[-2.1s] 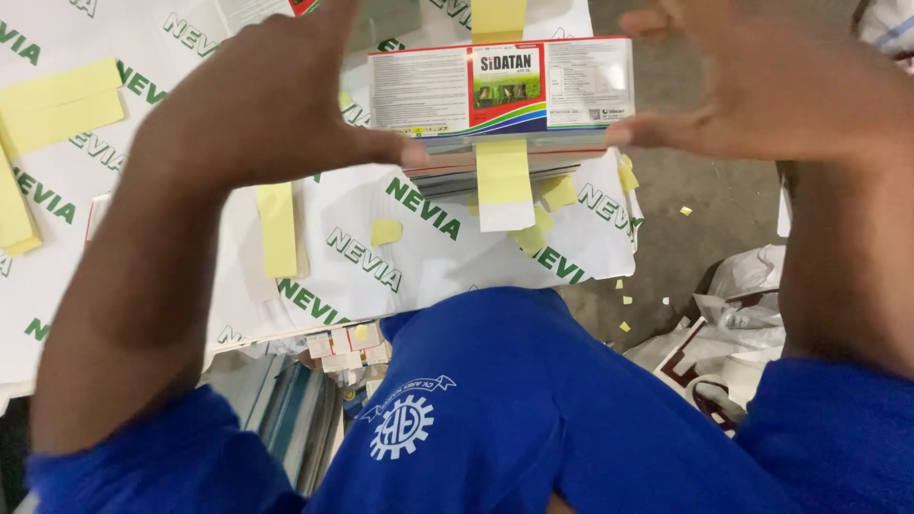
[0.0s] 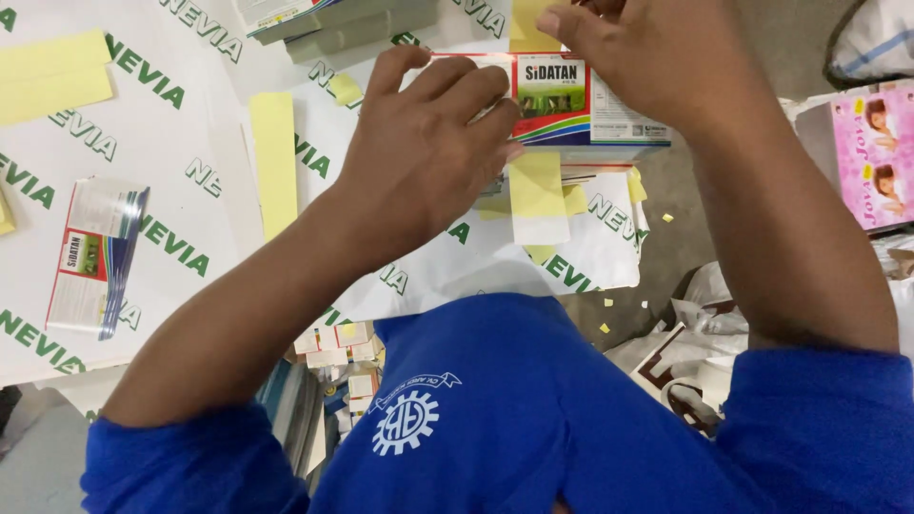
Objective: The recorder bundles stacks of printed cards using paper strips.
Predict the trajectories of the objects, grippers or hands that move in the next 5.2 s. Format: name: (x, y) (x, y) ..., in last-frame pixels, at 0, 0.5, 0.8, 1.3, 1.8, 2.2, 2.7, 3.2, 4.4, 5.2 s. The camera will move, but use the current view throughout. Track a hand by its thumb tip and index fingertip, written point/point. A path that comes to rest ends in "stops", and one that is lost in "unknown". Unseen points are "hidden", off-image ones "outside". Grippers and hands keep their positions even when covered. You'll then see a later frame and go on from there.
stack of printed SiDATAN cards: (546, 100) (515, 90) (523, 84) (531, 90) (510, 110) (495, 121) (494, 122) (512, 121) (526, 133) (526, 133)
yellow and white paper strip: hidden (525, 94) (532, 90) (536, 98) (513, 106) (507, 132) (511, 130) (523, 128) stops
yellow and white paper strip: (274, 164) (274, 164) (274, 164) (274, 164) (274, 164) (274, 164) (274, 164) (274, 164) (257, 170) (318, 192)
left hand: (513, 159)/(498, 125) (497, 149)/(488, 114) (500, 147)/(489, 115) (500, 151)/(512, 97) (484, 150)/(493, 121) (480, 145)/(489, 124) (469, 139)/(472, 114) (473, 174)/(495, 133) (281, 264)/(245, 273) (386, 287)/(386, 292)

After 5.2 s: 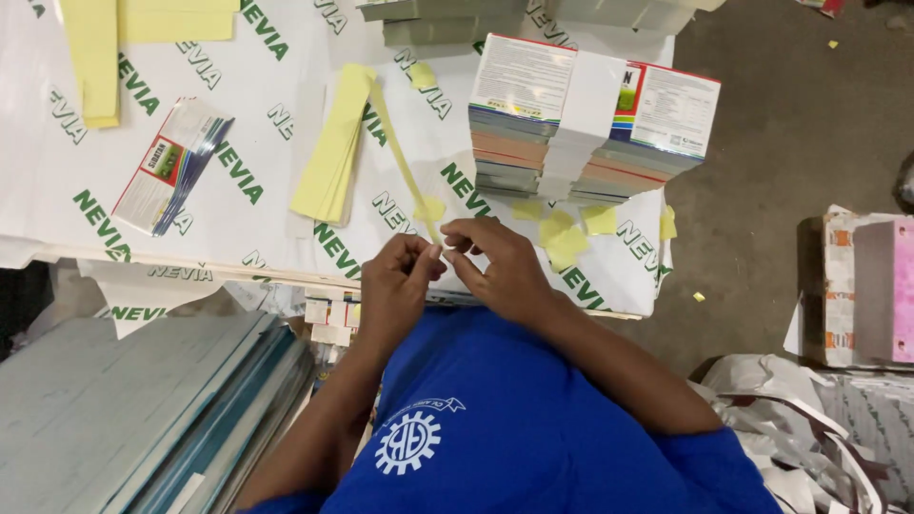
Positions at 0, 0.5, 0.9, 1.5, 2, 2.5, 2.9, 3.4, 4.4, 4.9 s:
yellow and white paper strip: (398, 154) (429, 180) (431, 180) (446, 171) (435, 172) (425, 178) (409, 182) (415, 182) (413, 177) (405, 161)
left hand: (433, 245)/(430, 252) (440, 251)/(441, 257) (452, 254)/(417, 252) (440, 244)/(430, 250) (430, 246)/(429, 250) (442, 246)/(443, 246) (446, 249)/(442, 250) (445, 247)/(442, 242) (447, 235)/(450, 243) (412, 220)/(419, 230)
right hand: (450, 256)/(449, 232) (460, 251)/(462, 232) (464, 256)/(466, 239) (461, 243)/(476, 195) (453, 235)/(479, 176) (450, 244)/(459, 190) (454, 242)/(457, 205) (458, 237)/(471, 213) (452, 239)/(452, 233) (544, 218)/(551, 213)

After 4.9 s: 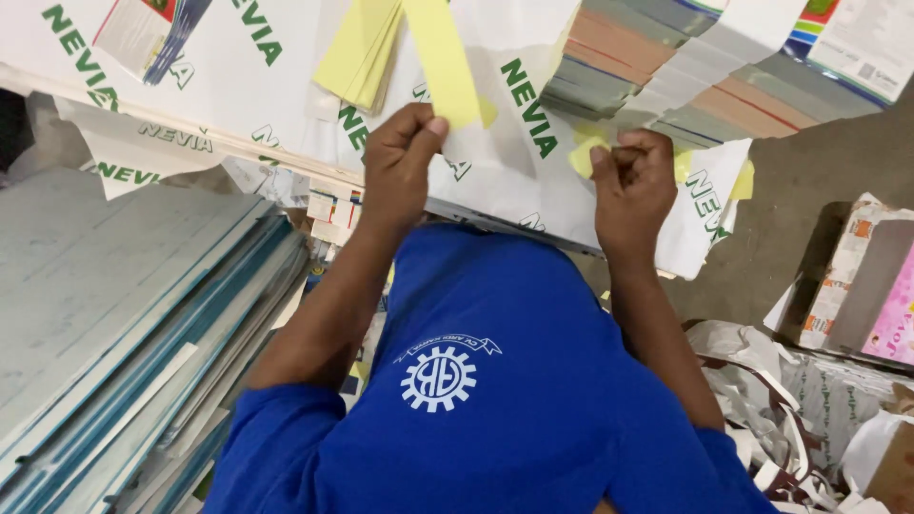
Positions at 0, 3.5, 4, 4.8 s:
yellow and white paper strip: (440, 50) (680, 34) stops
right hand: (596, 149)/(605, 144) (716, 178)/(716, 172) outside outside

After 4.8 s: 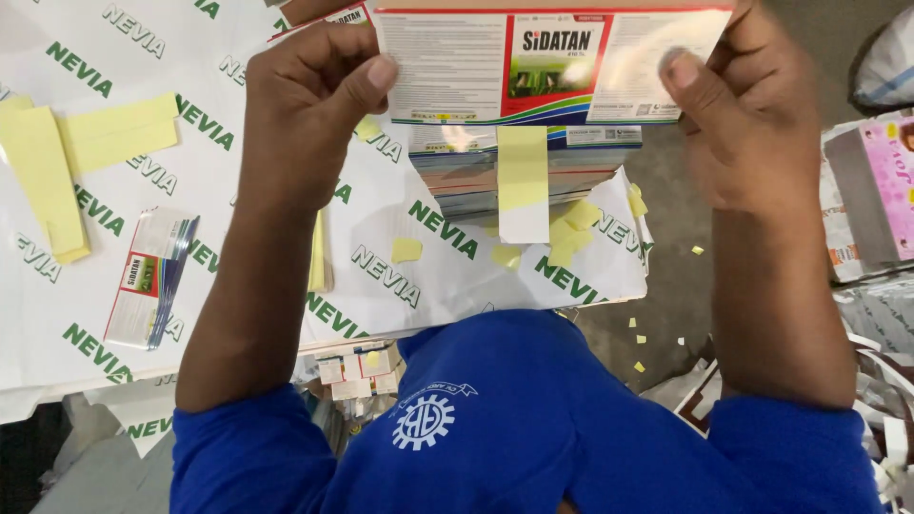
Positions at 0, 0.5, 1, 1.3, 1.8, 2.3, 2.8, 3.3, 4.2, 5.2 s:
yellow and white paper strip: (523, 157) (523, 157) (523, 157) (523, 157) (523, 157) (523, 157) (523, 157) (523, 157) (523, 157) (536, 184)
stack of printed SiDATAN cards: (550, 60) (544, 102) (543, 104) (543, 99) (553, 84) (538, 104) (533, 105) (528, 110) (531, 120) (525, 120)
left hand: (388, 67)/(395, 52) (412, 126)/(382, 54) (420, 125)/(407, 84) (416, 123)/(402, 83) (401, 108)/(398, 88) (412, 114)/(402, 135) (416, 120)/(403, 139) (415, 122)/(399, 144) (495, 173)/(493, 141) (491, 174)/(488, 142)
right hand: (681, 59)/(681, 35) (639, 107)/(695, 37) (658, 108)/(683, 57) (667, 103)/(665, 82) (692, 84)/(689, 74) (676, 81)/(663, 86) (655, 88)/(650, 96) (642, 101)/(653, 108) (657, 53)/(671, 52) (531, 46)/(549, 58)

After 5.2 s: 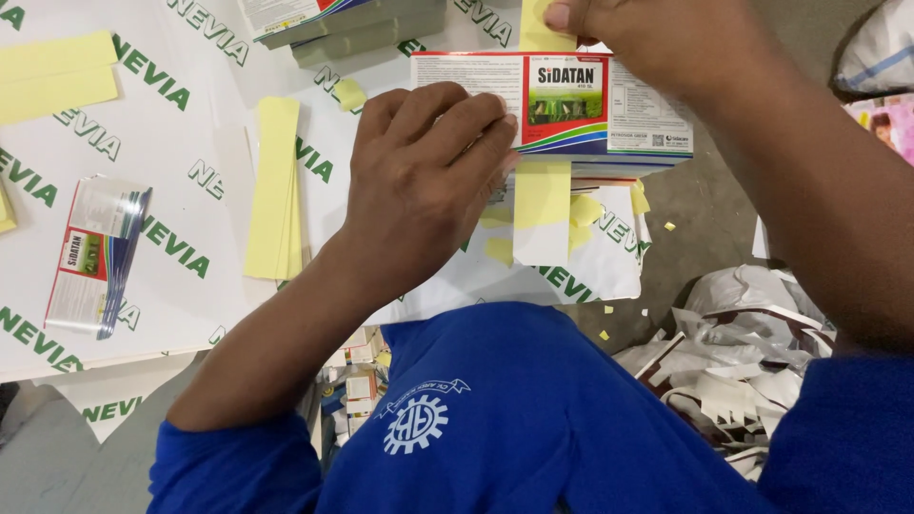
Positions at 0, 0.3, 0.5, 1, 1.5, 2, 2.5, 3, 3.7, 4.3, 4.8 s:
yellow and white paper strip: (543, 171) (545, 170) (538, 170) (538, 92) (541, 83) (538, 97) (528, 130) (525, 130) (524, 145) (530, 134) (539, 132)
stack of printed SiDATAN cards: (553, 106) (555, 105) (545, 107) (531, 93) (533, 83) (537, 93) (523, 123) (524, 124) (510, 132) (521, 125) (534, 131)
left hand: (506, 165)/(507, 128) (507, 166)/(505, 129) (513, 167)/(505, 130) (512, 166)/(505, 124) (508, 158)/(498, 122) (498, 166)/(506, 117) (490, 171)/(511, 139) (488, 162)/(504, 139) (493, 158)/(498, 134) (496, 166)/(496, 94) (487, 184)/(509, 145)
right hand: (556, 11)/(572, 27) (559, 6)/(578, 20) (579, 5)/outside (552, 135)/(547, 126) (553, 127)/(555, 126) (538, 252)/(560, 173) (559, 144)/(587, 118) (544, 222)/(569, 221) (551, 92)/(570, 86) (550, 90)/(566, 87) (542, 67)/(562, 13)

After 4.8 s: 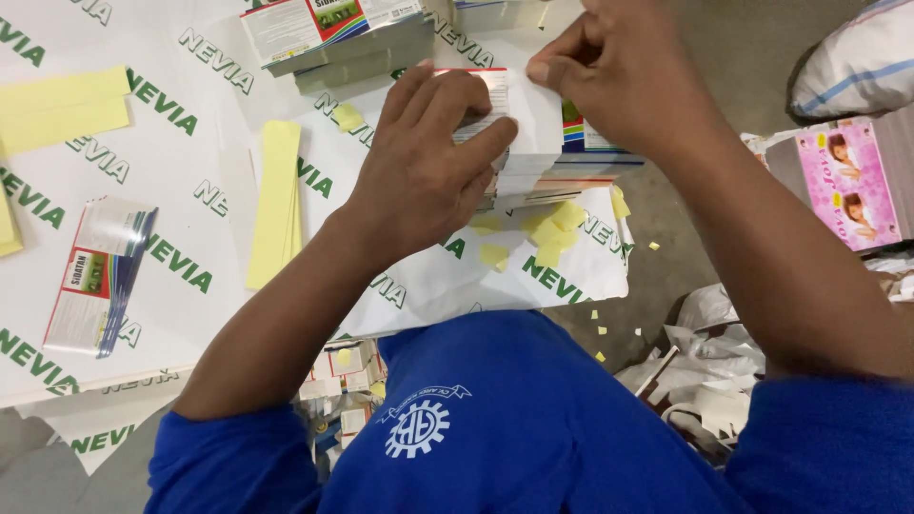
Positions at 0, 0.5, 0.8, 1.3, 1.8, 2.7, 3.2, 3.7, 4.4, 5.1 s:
yellow and white paper strip: (534, 117) (511, 133) (511, 133) (511, 133) (511, 133) (511, 133) (511, 133) (511, 133) (511, 133) hidden
stack of printed SiDATAN cards: (531, 114) (517, 129) (517, 129) (517, 129) (517, 129) (517, 129) (517, 129) (517, 129) (517, 129) hidden
yellow and white paper strip: (276, 200) (276, 200) (253, 204) (250, 210) (224, 229) (261, 228) (315, 223) (357, 222) (383, 236) (322, 257)
yellow paper strip: hidden hidden hidden hidden (218, 213) (218, 230) (232, 238) stops
left hand: (487, 173)/(507, 135) (288, 217)/(284, 209) (267, 248)/(226, 257) (261, 267)/(229, 277) (256, 262)/(261, 278) (290, 259)/(283, 263) (360, 268)/(364, 271) (398, 266)/(403, 270) (407, 272)/(413, 273) (407, 275)/(405, 270)
right hand: (531, 72)/(546, 26) (680, 85)/(677, 65) (646, 236)/(663, 219) (590, 259)/(598, 248) (509, 289)/(507, 272) (318, 257)/(328, 261) (376, 266)/(375, 234) (404, 267)/(406, 239) (417, 270)/(419, 236) (407, 261)/(420, 236)

